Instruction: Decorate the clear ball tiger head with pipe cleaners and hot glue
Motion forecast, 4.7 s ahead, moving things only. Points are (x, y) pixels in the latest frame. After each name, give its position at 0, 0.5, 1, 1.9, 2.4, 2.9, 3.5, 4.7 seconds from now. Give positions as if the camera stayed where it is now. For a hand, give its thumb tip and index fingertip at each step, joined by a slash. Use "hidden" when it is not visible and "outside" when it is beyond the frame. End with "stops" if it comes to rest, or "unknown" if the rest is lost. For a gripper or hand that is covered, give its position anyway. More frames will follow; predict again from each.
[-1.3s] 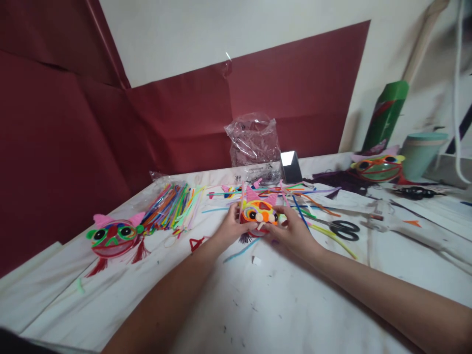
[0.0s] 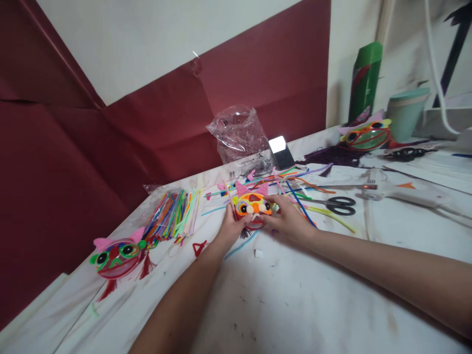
right hand: (260, 215)/(261, 201) (260, 215)/(261, 201) (260, 215)/(261, 201) (259, 213)/(263, 201) (257, 212)/(261, 199) (266, 202)/(255, 196) (264, 208)/(258, 199) (264, 216)/(266, 222)

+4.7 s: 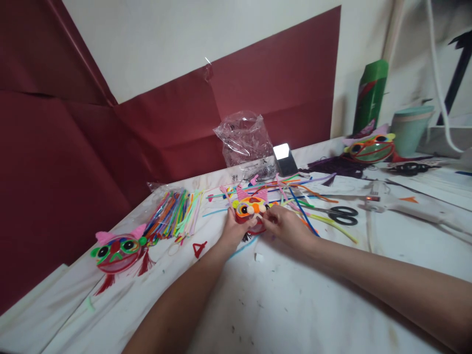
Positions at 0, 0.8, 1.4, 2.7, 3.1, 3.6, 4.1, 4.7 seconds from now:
white hot glue gun: (396, 205) (396, 205) (396, 205) hidden (297, 211) (286, 222) stops
small white pipe cleaner piece: (259, 215) (265, 212) (277, 222) (276, 230) (276, 230) hidden hidden hidden
right hand: (267, 220)/(268, 226) (270, 213)/(273, 220) (287, 224)/(288, 229) unknown

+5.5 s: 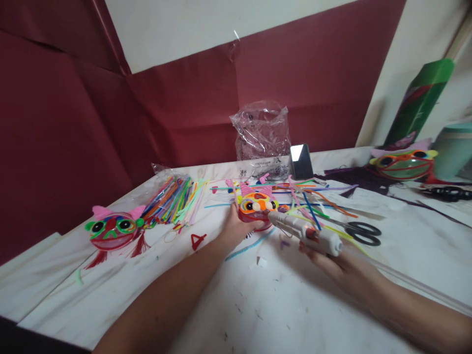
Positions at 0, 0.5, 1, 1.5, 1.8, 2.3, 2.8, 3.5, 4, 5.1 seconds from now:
white hot glue gun: (305, 231) (305, 232) (306, 232) (309, 230) (306, 230) (306, 231) (320, 231) (299, 238) stops
right hand: (307, 241)/(301, 248) (305, 242)/(299, 249) (305, 243)/(299, 249) (309, 245)/(304, 251) (305, 247)/(298, 248) (305, 242)/(302, 250) (318, 249)/(308, 249) (303, 252)/(302, 259) (302, 251)/(304, 260) (303, 252)/(308, 267)

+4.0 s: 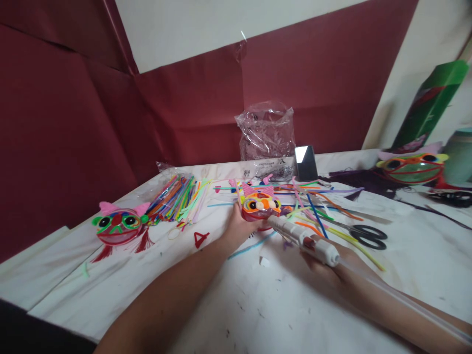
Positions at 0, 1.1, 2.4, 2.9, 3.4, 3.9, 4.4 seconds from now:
white hot glue gun: (303, 239) (303, 240) (312, 235) (309, 236) (309, 237) (309, 237) (315, 235)

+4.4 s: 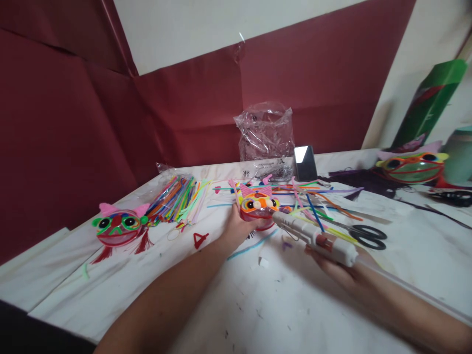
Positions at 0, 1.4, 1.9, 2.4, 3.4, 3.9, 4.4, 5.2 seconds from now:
white hot glue gun: (314, 236) (299, 243) (315, 232) (345, 235) (408, 242) stops
small white pipe cleaner piece: hidden hidden hidden hidden (291, 227) (282, 222) (267, 215) (264, 213)
right hand: (312, 250)/(311, 256) (303, 255)/(310, 271) (314, 249)/(315, 254) unknown

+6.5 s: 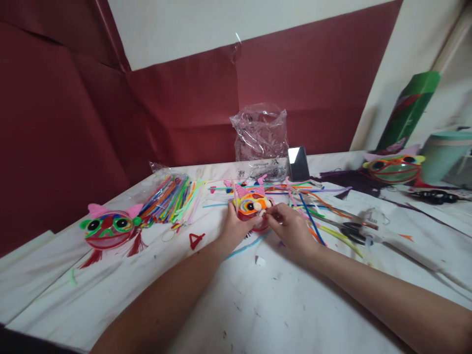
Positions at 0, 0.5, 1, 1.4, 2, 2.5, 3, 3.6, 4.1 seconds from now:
right hand: (269, 215)/(269, 218) (268, 216)/(267, 220) (265, 216)/(265, 215) (266, 216)/(267, 216) (270, 218)/(261, 217) (270, 219)/(260, 217) (270, 219)/(260, 218) (270, 220)/(261, 220) (269, 218)/(258, 214)

